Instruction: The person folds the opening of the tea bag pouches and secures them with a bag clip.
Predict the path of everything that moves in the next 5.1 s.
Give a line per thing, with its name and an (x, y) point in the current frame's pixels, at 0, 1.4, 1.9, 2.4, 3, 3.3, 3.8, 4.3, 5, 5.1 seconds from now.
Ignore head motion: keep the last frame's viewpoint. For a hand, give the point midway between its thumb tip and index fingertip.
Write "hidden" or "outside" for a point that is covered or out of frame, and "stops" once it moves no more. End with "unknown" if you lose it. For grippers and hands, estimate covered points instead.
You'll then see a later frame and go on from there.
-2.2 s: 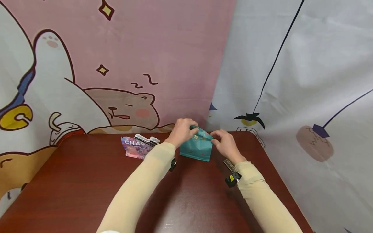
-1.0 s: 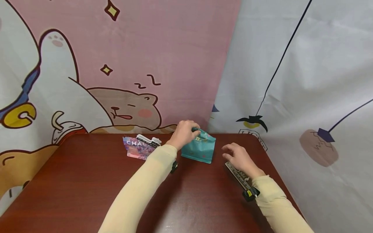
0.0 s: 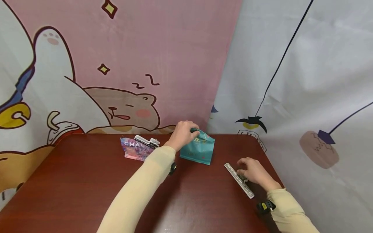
white bag clip with piano-key pattern: (240, 180) (242, 179) (243, 175) (240, 168) (238, 162) (237, 159) (235, 155) (237, 153) (232, 148) (232, 148)
right hand: (242, 169) (249, 178) (248, 175) (247, 168) (246, 163) (246, 160) (244, 156) (244, 152) (240, 149) (240, 149)

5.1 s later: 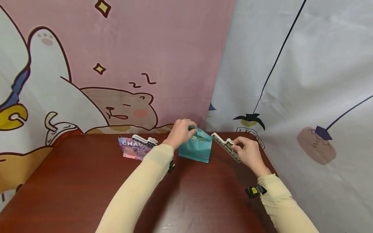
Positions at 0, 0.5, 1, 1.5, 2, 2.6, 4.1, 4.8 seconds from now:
white bag clip with piano-key pattern: (227, 147) (225, 146) (224, 145) (222, 145) (221, 144) (219, 142) (214, 139) (213, 138)
right hand: (237, 146) (236, 145) (236, 144) (234, 143) (233, 142) (232, 141) (226, 138) (224, 133)

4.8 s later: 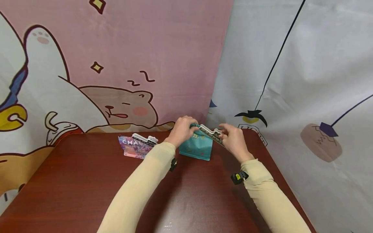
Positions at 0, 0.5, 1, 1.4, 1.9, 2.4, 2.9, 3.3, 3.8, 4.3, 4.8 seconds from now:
white bag clip with piano-key pattern: (214, 136) (213, 135) (212, 134) (212, 135) (211, 134) (211, 134) (209, 133) (209, 133) (209, 133) (205, 131) (206, 131)
left hand: (203, 128) (202, 127) (203, 125) (203, 126) (203, 126) (198, 123) (198, 123) (196, 122) stops
right hand: (225, 131) (223, 132) (222, 132) (222, 132) (222, 132) (222, 132) (220, 130) (219, 131) (219, 131) (216, 129) (216, 129)

